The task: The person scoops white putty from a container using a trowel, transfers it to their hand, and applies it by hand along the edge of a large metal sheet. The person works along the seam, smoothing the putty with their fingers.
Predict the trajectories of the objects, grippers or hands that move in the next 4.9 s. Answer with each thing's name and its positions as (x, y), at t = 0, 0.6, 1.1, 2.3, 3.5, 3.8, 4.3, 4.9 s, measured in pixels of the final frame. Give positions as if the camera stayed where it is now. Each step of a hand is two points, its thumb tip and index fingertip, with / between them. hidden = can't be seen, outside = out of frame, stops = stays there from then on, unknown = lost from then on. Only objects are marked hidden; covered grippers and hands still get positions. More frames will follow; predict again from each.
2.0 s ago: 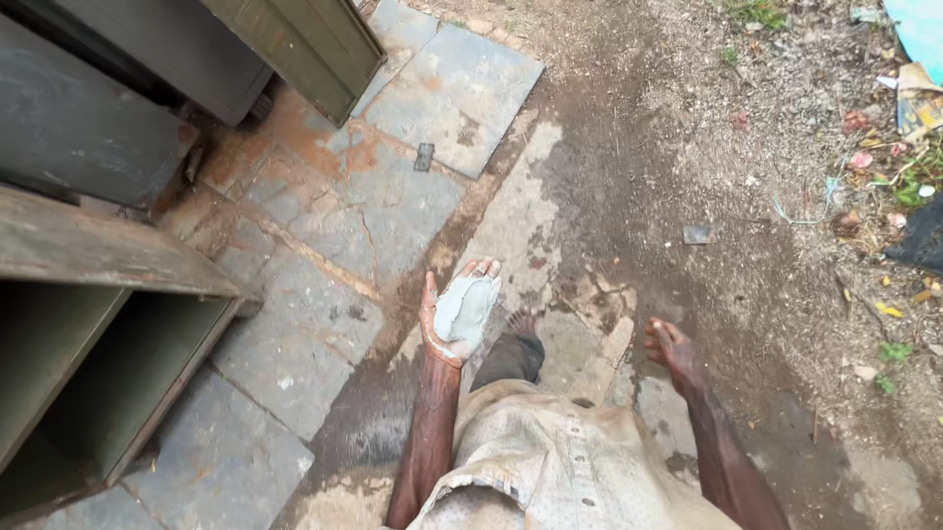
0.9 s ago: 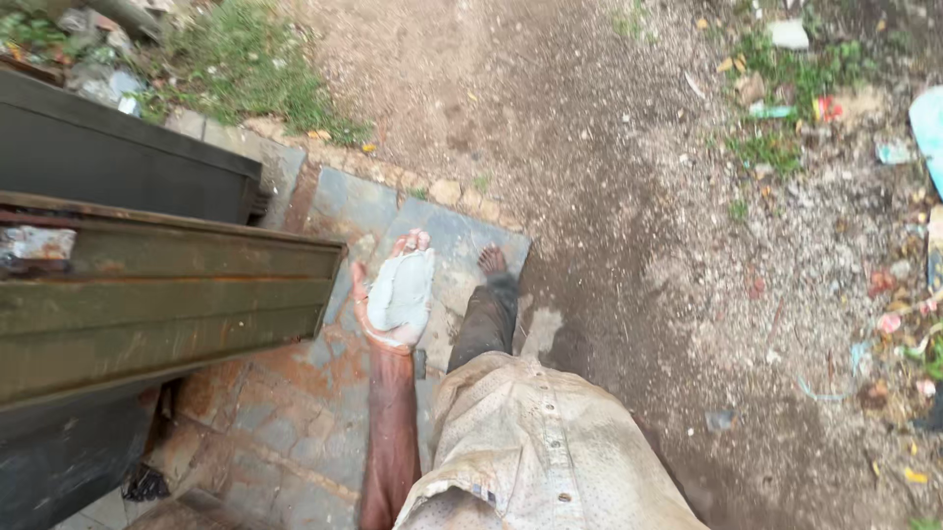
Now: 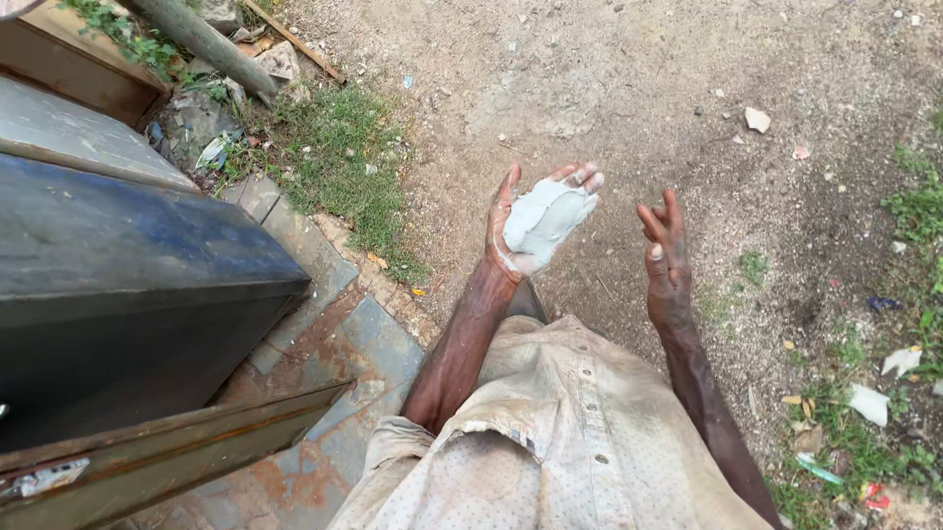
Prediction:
lump of white putty: (545, 219) outside outside outside outside stops
left hand: (511, 163)/(577, 164) outside outside outside outside stops
right hand: (657, 247)/(643, 209) outside outside outside outside outside outside outside

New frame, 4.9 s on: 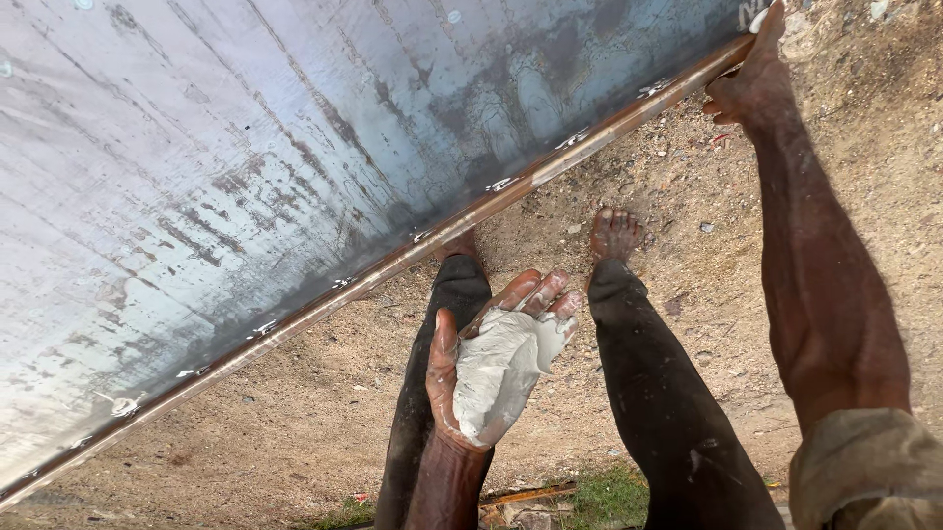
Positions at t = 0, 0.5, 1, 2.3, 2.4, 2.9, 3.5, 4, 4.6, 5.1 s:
lump of white putty: (501, 370) (503, 370) (510, 381) (517, 385) (511, 386) (503, 385) (495, 388) (500, 385) (562, 382) (784, 487)
left hand: (433, 313)/(535, 284) (433, 318)/(534, 287) (443, 322)/(543, 291) (452, 328)/(550, 296) (448, 331)/(546, 296) (437, 331)/(538, 292) (427, 334)/(529, 293) (430, 337)/(530, 295) (504, 330)/(588, 295) (720, 440)/(795, 378)
right hand: (714, 90)/outside (703, 82)/outside (687, 98)/(712, 28) (758, 88)/outside (744, 88)/outside (702, 99)/outside (672, 98)/(708, 34) (642, 136)/(655, 61) (897, 269)/outside (828, 196)/(825, 159)

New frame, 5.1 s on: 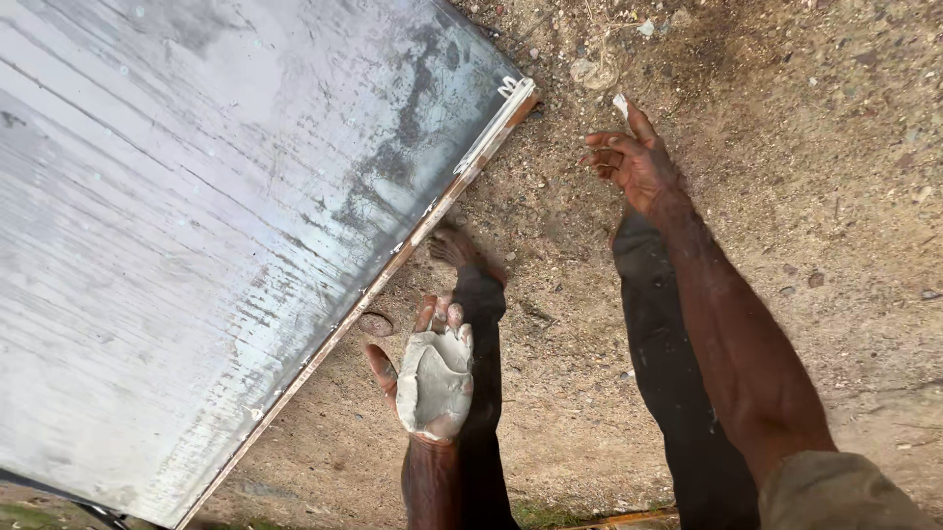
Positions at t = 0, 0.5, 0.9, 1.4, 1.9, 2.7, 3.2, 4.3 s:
lump of white putty: (435, 383) (515, 321) (514, 305) (510, 294) (506, 290) (503, 284) stops
left hand: (362, 346)/(432, 300) (454, 280)/(523, 255) (453, 266)/(523, 243) (451, 260)/(524, 237) (451, 253)/(525, 232) (441, 245)/(516, 225) (433, 244)/(507, 226) (433, 243)/(509, 221)
right hand: (605, 137)/(629, 99) (572, 95)/(600, 46) (586, 67)/(618, 7) (573, 83)/(598, 25) (567, 74)/(584, 16) (558, 114)/(556, 81) (541, 114)/(533, 86) (544, 128)/(544, 91)

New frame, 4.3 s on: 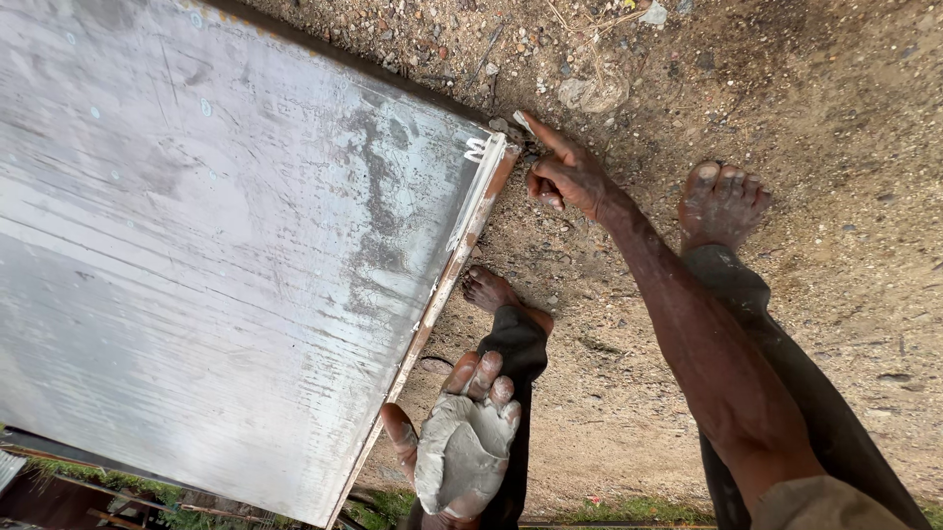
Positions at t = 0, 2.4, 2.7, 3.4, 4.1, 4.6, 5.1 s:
right hand: (537, 168)/(530, 117) (542, 168)/(543, 107) (528, 176)/(526, 115) (535, 172)/(520, 113) (524, 178)/(500, 121) (535, 168)/(506, 111) (545, 149)/(533, 81)

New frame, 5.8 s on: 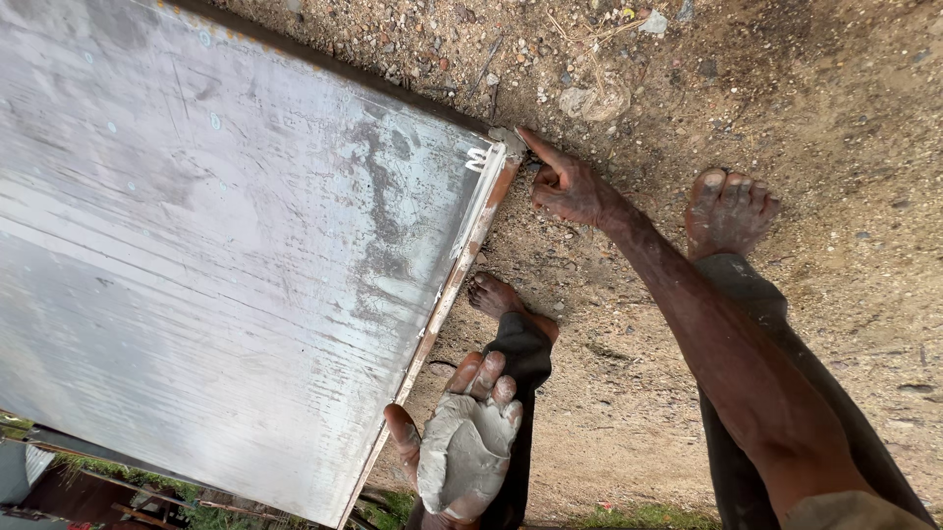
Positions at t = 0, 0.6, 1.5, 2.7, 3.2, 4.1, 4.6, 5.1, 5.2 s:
lump of white putty: (466, 452) (481, 441) (459, 437) (467, 448) (467, 451) (483, 447) (481, 450) stops
right hand: (536, 191)/(524, 127) (593, 343)/(568, 302) (650, 170)/(598, 147) (620, 130)/(565, 126) (597, 144)/(550, 138) (596, 127)/(538, 132) (627, 120)/(536, 121) (579, 101)/(519, 130) (600, 89)/(514, 132)

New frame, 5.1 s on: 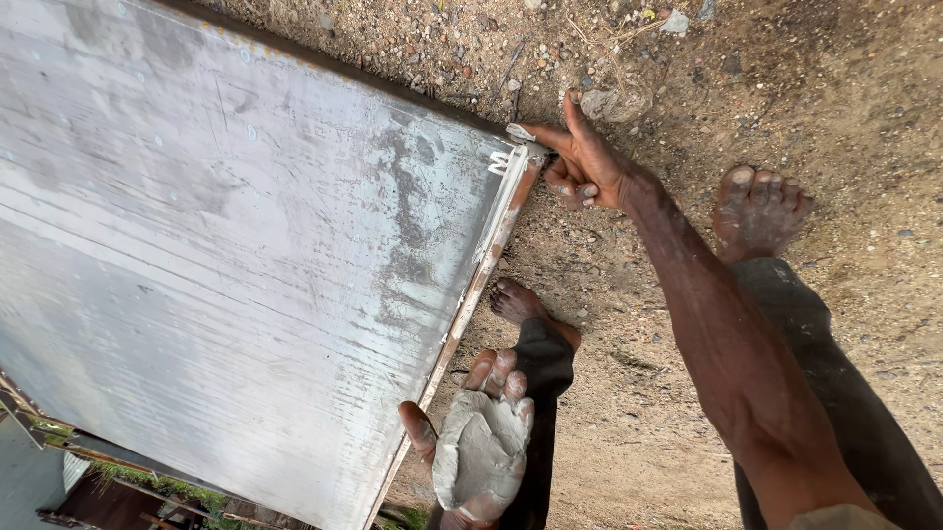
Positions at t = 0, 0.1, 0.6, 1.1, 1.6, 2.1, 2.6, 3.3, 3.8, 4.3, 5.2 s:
lump of white putty: (482, 449) (484, 452) (482, 483) (430, 496) (432, 495) (431, 493) (432, 488) (430, 487) (419, 486) (407, 480) outside
left hand: (400, 407)/(488, 356) (403, 407)/(490, 356) (405, 439)/(482, 387) (371, 471)/(413, 415) (393, 467)/(423, 424) (395, 464)/(425, 421) (396, 463)/(425, 419) (396, 463)/(425, 416) (385, 464)/(412, 416) (372, 465)/(396, 414) outside/(417, 505)
right hand: (582, 101)/(527, 134) (602, 88)/(520, 135) (615, 230)/(627, 162) (588, 240)/(624, 153) (542, 185)/(525, 107) (582, 175)/(529, 94) (588, 189)/(536, 156) (552, 212)/(532, 116) (534, 246)/(501, 164) (504, 291)/(460, 241) outside

